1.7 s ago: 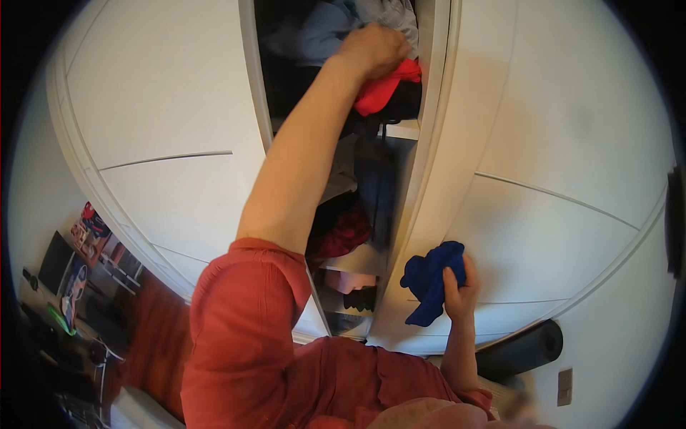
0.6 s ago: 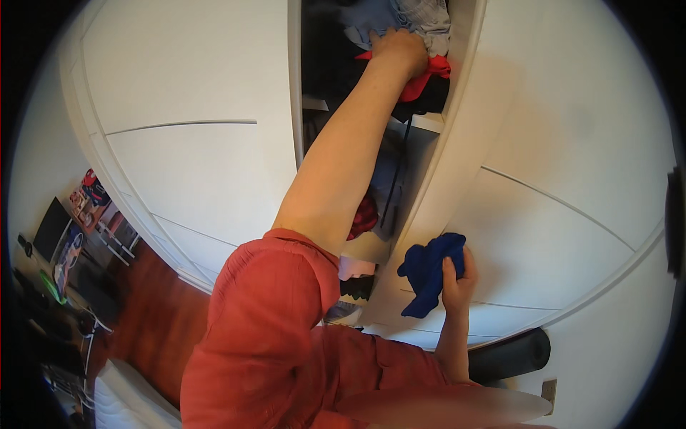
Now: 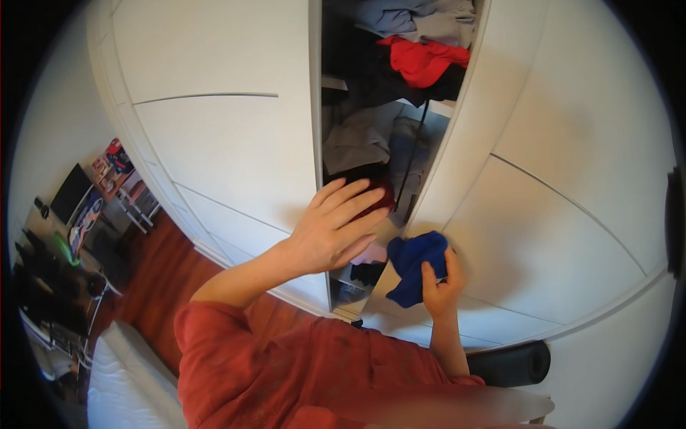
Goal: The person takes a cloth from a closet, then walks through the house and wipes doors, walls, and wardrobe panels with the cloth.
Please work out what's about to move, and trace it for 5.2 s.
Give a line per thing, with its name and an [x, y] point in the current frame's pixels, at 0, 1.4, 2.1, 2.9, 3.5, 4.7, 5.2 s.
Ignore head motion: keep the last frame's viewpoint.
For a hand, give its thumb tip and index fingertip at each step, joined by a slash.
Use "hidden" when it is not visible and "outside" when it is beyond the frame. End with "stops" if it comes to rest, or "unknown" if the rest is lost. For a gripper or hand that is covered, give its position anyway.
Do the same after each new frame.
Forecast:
blue cloth: [415, 266] [300, 271] [197, 273] [182, 307] [151, 285] [120, 203] [125, 184]
black round folding stool: hidden [195, 371] [195, 371] [210, 383] [188, 364] [91, 203] [97, 177]
left hand: [366, 236]/[382, 211] [247, 293]/[248, 282] [209, 290]/[197, 288] [230, 375]/[232, 376] [221, 382]/[217, 379] [120, 229]/[120, 232] [123, 200]/[124, 202]
right hand: [427, 259]/[441, 241] [299, 255]/[311, 244] [193, 263]/[193, 258] [178, 302]/[178, 298] [148, 280]/[147, 275] [118, 198]/[121, 196] [125, 178]/[128, 177]

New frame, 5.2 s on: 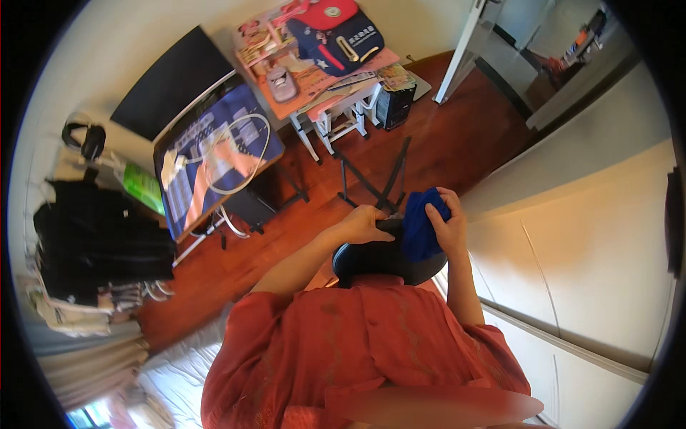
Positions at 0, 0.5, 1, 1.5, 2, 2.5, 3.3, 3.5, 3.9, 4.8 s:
blue cloth: [423, 223] [450, 149] [485, 100] [516, 70] [541, 71] [549, 57] [556, 49] [556, 42] [552, 30] [566, 37]
black round folding stool: [386, 255] [409, 111] [457, 72] [503, 45] [518, 36] [544, 36] [546, 19] [551, 14] [546, 10] [565, 10]
left hand: [390, 238]/[381, 232] [411, 164]/[409, 157] [441, 133]/[445, 129] [484, 98]/[488, 98] [513, 76]/[515, 77] [531, 68]/[530, 68] [534, 42]/[532, 43] [537, 35]/[534, 35] [537, 29]/[535, 30] [547, 13]/[546, 15]
right hand: [427, 206]/[433, 203] [462, 136]/[465, 138] [499, 93]/[504, 99] [524, 66]/[529, 70] [552, 69]/[554, 73] [556, 54]/[556, 57] [561, 48]/[561, 49] [560, 41]/[560, 42] [555, 29]/[556, 30] [571, 38]/[569, 38]

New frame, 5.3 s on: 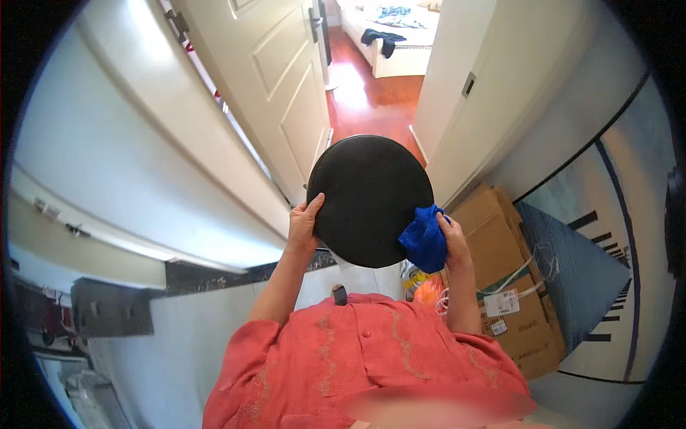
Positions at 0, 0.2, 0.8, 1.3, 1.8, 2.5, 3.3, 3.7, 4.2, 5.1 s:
blue cloth: [424, 238] [423, 205] [415, 96] [405, 57] [413, 39] [434, 38] [446, 69] [439, 69] [438, 44] [410, 50]
black round folding stool: [370, 201] [368, 158] [377, 67] [379, 40] [392, 27] [423, 26] [448, 59] stops
left hand: [321, 195]/[325, 193] [320, 149]/[326, 151] [339, 63]/[343, 68] [351, 37]/[355, 40] [368, 25]/[372, 27] [408, 19]/[411, 22] [441, 51]/[441, 55] [436, 59]/[436, 60] [440, 41]/[443, 50] [410, 46]/[413, 55]
right hand: [439, 214]/[427, 216] [441, 181]/[431, 183] [428, 80]/[422, 83] [415, 47]/[412, 50] [422, 33]/[419, 35] [443, 34]/[441, 37] [455, 69]/[452, 71] [447, 70]/[444, 72] [442, 44]/[442, 47] [416, 48]/[419, 53]

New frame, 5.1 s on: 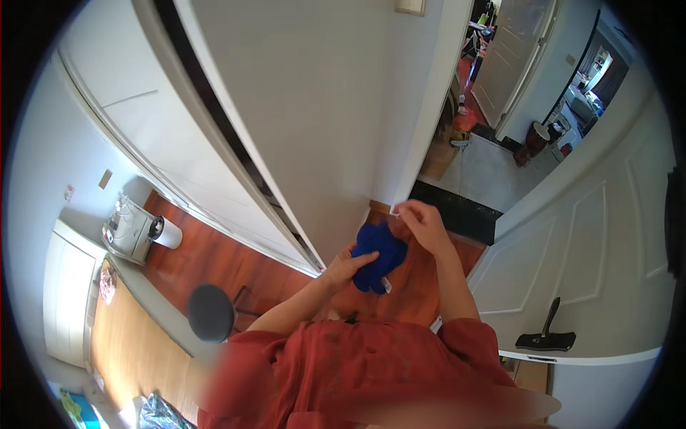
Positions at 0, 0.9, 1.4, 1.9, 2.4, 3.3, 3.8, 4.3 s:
blue cloth: [377, 255] [390, 175] [390, 171] [397, 166] [404, 170] [410, 180] [459, 158] [463, 154]
left hand: [375, 256]/[377, 247] [390, 175]/[384, 168] [390, 169]/[382, 163] [397, 162]/[392, 158] [403, 167]/[403, 162] [401, 171]/[408, 174] [456, 147]/[462, 154] [455, 149]/[460, 152]
right hand: [397, 218]/[393, 211] [403, 32]/[407, 12] [399, 129]/[395, 109] [429, 156]/[426, 142] [442, 176]/[444, 164] [415, 186]/[420, 176] [463, 166]/[469, 164] [470, 158]/[473, 158]

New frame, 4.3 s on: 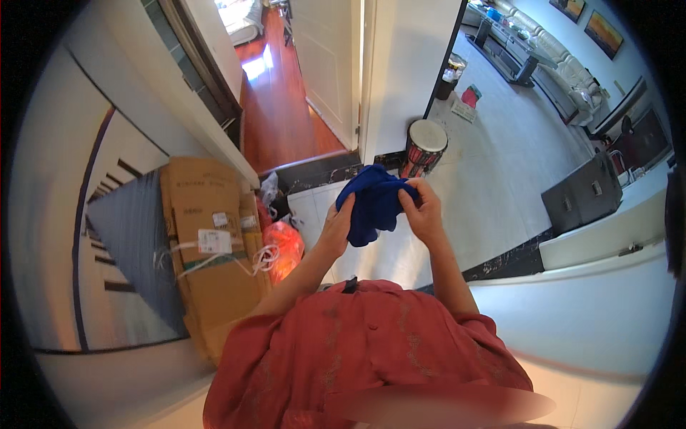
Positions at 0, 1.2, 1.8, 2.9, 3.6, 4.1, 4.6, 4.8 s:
blue cloth: [374, 203] [371, 65] [373, 84] [331, 87] [443, 56] [418, 72] [505, 337] [545, 418]
left hand: [350, 200]/[361, 200] [364, 66]/[368, 67] [369, 76]/[371, 79] [320, 78]/[316, 88] [464, 68]/[422, 80] [434, 68]/[409, 86] [545, 280]/[515, 327] [575, 383]/[540, 418]
right hand: [397, 201]/[401, 197] [403, 19]/[399, 12] [443, 14]/[453, 6] [331, 58]/[313, 60] [430, 36]/[422, 21] [408, 67]/[403, 71] [458, 365]/[441, 422] outside

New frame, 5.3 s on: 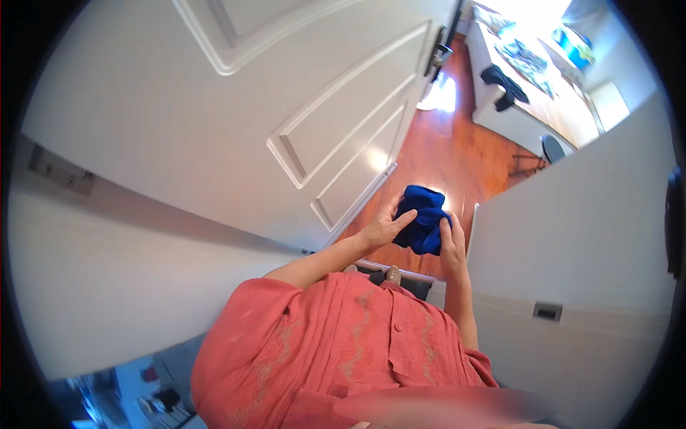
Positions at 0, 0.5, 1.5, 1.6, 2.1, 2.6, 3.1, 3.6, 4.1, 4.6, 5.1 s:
blue cloth: [422, 220] [383, 86] [239, 81] [229, 35] [144, 112] [96, 269] [78, 321] [143, 276] [119, 64] [215, 212] [165, 374]
left hand: [416, 214]/[419, 201] [314, 177]/[270, 154] [277, 180]/[252, 156] [275, 180]/[250, 159] [271, 180]/[250, 163] [232, 289]/[210, 282] [160, 350]/[119, 367] [154, 344]/[116, 363] [245, 160]/[199, 134] [230, 234]/[190, 210] [181, 392]/[159, 400]
right hand: [440, 218]/[434, 215] [418, 73]/[387, 69] [223, 102]/[209, 74] [211, 34]/outside [145, 128]/[112, 137] [107, 283]/[87, 293] unknown

